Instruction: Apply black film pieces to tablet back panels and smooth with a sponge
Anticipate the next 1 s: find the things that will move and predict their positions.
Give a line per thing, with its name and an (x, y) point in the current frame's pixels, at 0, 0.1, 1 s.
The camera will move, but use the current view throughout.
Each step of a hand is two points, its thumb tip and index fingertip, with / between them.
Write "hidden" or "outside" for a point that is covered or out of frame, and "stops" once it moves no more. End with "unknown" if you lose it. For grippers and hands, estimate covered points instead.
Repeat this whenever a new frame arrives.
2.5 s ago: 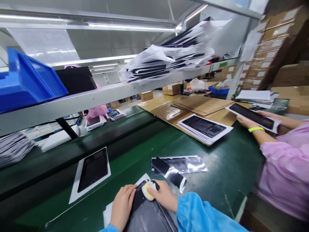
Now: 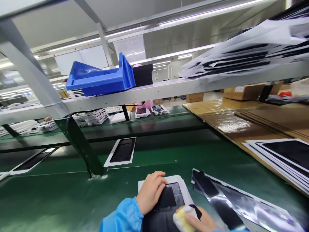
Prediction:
yellow and white sponge: hidden (186, 214) (209, 191)
black tablet back panel with white liner sheet: (163, 214) (163, 214) (173, 194)
left hand: (162, 184)/(167, 184) (160, 181)/(162, 172) (156, 174)/(156, 165)

